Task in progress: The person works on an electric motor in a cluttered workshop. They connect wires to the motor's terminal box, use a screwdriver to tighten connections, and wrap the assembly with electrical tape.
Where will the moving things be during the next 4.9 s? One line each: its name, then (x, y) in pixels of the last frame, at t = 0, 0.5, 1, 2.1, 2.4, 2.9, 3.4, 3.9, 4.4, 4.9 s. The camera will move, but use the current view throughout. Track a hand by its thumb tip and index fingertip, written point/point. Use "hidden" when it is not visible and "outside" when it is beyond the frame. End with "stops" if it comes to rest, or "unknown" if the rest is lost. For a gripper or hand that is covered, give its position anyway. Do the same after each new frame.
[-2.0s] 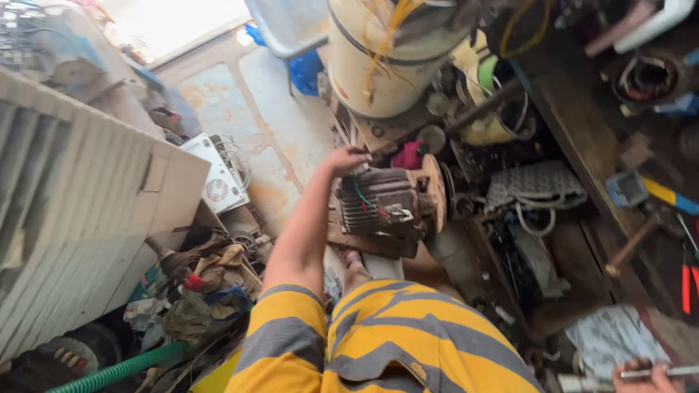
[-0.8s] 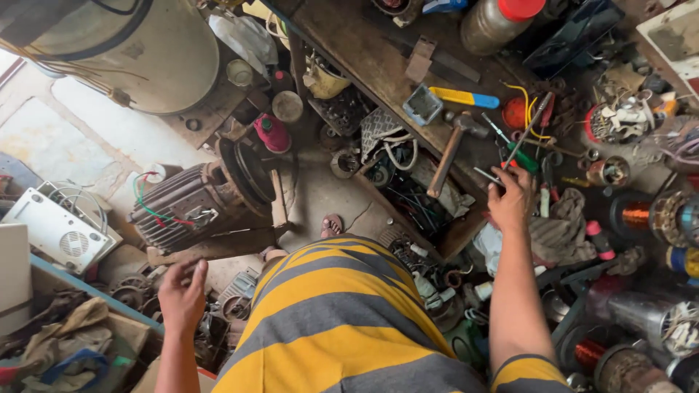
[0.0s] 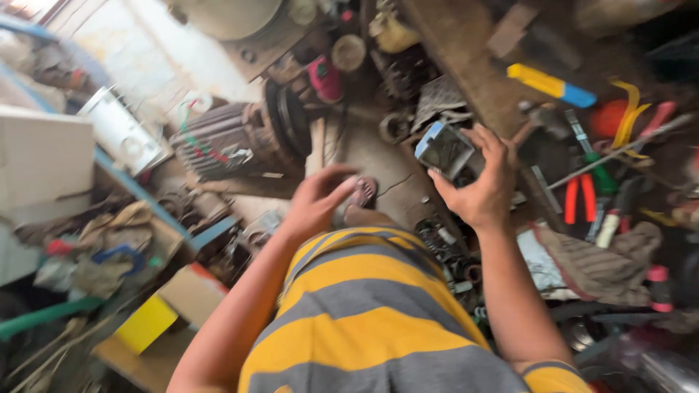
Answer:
blue-grey square terminal box cover: (446, 150) (395, 202) (390, 200) (208, 211) (207, 213) (203, 212) (229, 203) (240, 200) (224, 199) (245, 203)
left hand: (349, 180)/(357, 173) (387, 157)/(430, 167) (393, 156)/(427, 161) (196, 184)/(246, 178) (198, 185)/(247, 179) (195, 187)/(246, 178) (221, 174)/(269, 170) (235, 170)/(279, 165) (218, 173)/(270, 159) (233, 180)/(283, 170)
right hand: (436, 169)/(478, 126) (412, 210)/(415, 191) (406, 199)/(406, 190) (267, 145)/(258, 138) (265, 152)/(260, 144) (270, 149)/(264, 143) (245, 200)/(240, 191) (258, 194)/(246, 182) (251, 191)/(244, 184) (261, 185)/(257, 178)

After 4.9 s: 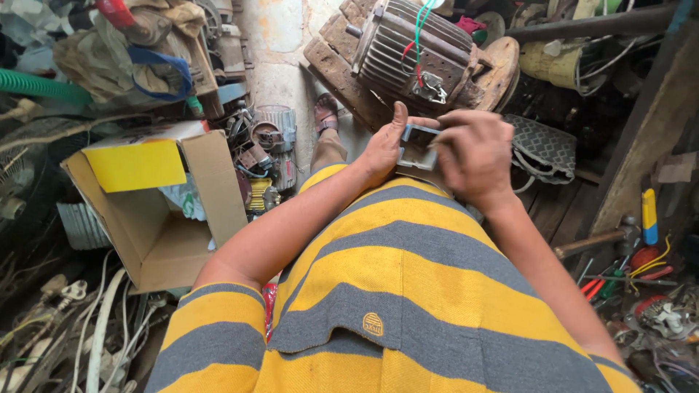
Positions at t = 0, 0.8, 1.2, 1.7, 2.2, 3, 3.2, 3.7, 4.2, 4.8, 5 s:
blue-grey square terminal box cover: (418, 148) (384, 148) (386, 150) (415, 136) (409, 139) (418, 141) (415, 141) (433, 149) (442, 154) (448, 153) (448, 153)
left hand: (395, 104)/(434, 127) (349, 102)/(405, 121) (352, 101)/(409, 122) (384, 81)/(446, 110) (392, 87)/(439, 117) (411, 91)/(448, 123) (412, 92)/(445, 123) (428, 85)/(457, 131) (437, 92)/(465, 137) (451, 98)/(481, 144) (459, 99)/(480, 143)
right hand: (439, 141)/(444, 133) (428, 100)/(435, 96) (432, 101)/(436, 93) (424, 141)/(428, 129) (416, 137)/(423, 132) (437, 144)/(443, 145) (442, 139)/(448, 140) (608, 181)/(613, 184) (611, 196)/(617, 197) (469, 152)/(477, 147) (472, 162)/(477, 159)

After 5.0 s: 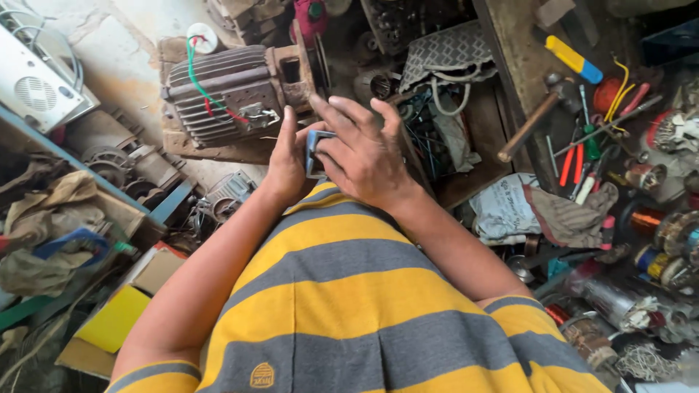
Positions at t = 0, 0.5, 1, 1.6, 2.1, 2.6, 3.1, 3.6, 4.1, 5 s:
blue-grey square terminal box cover: (318, 154) (306, 144) (311, 149) (323, 160) (320, 157) (312, 155) (334, 146) (425, 77) outside outside
short yellow wire: (623, 83) (623, 83) (623, 83) (623, 83) (623, 83) (623, 83) (623, 83) (623, 83) (623, 83) (678, 86)
left hand: (286, 107)/(342, 123) (245, 100)/(325, 116) (276, 109)/(335, 115) (294, 116)/(351, 123) (284, 117)/(343, 117) (271, 117)/(333, 114) (334, 117)/(366, 122) (421, 63)/(424, 59) outside (326, 34)/(325, 32)
right hand: (327, 157)/(330, 151) (527, 75)/(532, 73) (465, 83)/(468, 78) (323, 164)/(324, 150) (334, 159)/(336, 152) (331, 159)/(338, 159) (354, 152)/(359, 160) (506, 90)/(512, 89) (523, 74)/(526, 71) (637, 99)/(643, 101)

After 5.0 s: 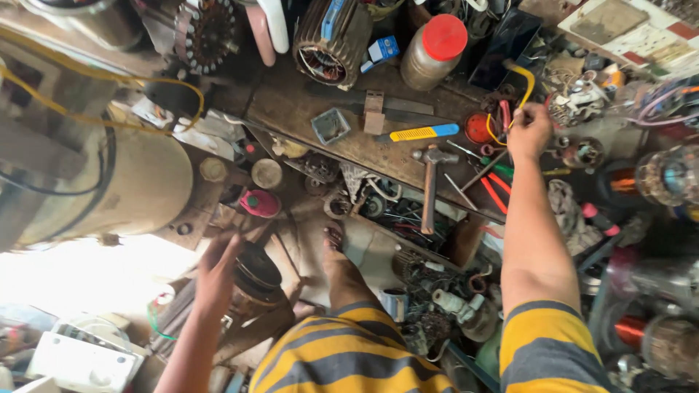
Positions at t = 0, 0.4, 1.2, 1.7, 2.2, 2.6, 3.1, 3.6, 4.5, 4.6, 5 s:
short yellow wire: (528, 87) (398, 176) (243, 352) (244, 345) (223, 332) (221, 337) (198, 375) outside outside outside (219, 370)
left hand: (237, 240)/(241, 234) (263, 299)/(266, 291) (258, 341)/(265, 333) (265, 330)/(269, 323) (242, 324)/(230, 323) (239, 323)/(228, 321) (233, 337)/(230, 326) (235, 381)/(226, 372) (236, 385)/(217, 382) (237, 383)/(220, 379) (275, 323)/(277, 316)
right hand: (517, 107)/(522, 105) (409, 192)/(416, 188) (290, 333)/(283, 321) (265, 326)/(262, 322) (255, 305)/(251, 302) (253, 309)/(249, 307) (246, 343)/(244, 335) (247, 347)/(248, 341) (246, 366)/(243, 359) (245, 366)/(242, 359) (252, 336)/(245, 332)

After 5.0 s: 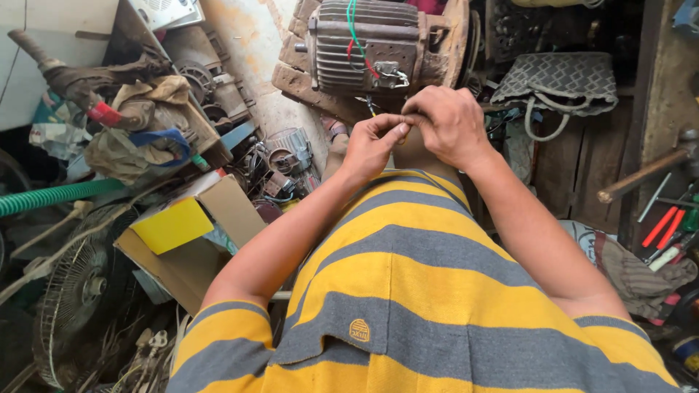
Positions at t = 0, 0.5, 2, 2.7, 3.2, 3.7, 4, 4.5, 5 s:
short yellow wire: (376, 116) (405, 119) (411, 95) (410, 92) (395, 87) (392, 85) (399, 80) (408, 81) (408, 82)
left hand: (408, 128)/(411, 123) (398, 116)/(400, 107) (384, 92)/(386, 82) (388, 91)/(385, 84) (374, 86)/(370, 76) (371, 84)/(364, 80) (380, 78)/(372, 79) (386, 78)/(376, 75) (386, 79)/(376, 75)
right hand: (410, 119)/(413, 109) (411, 130)/(415, 124) (398, 86)/(408, 87) (450, 117)/(457, 109) (645, 144)/(652, 140) (633, 88)/(642, 85) (637, 70)/(646, 73) (645, 79)/(659, 74) (657, 77)/(662, 75)

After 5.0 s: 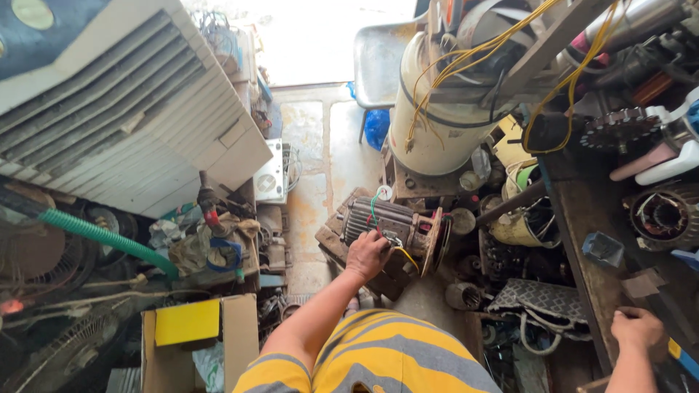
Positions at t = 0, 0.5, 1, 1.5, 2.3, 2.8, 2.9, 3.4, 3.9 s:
short yellow wire: (407, 257) (408, 257) (411, 258) (399, 254) (399, 262) (399, 262) (399, 263) (405, 263) (389, 252)
right hand: (617, 307)/(621, 307) (486, 271)/(487, 264) (400, 255)/(403, 251) (397, 258)/(399, 254) (624, 324)/(635, 321) (625, 335)/(631, 337) (625, 335)/(631, 339) (495, 275)/(498, 275) (392, 259)/(391, 253)

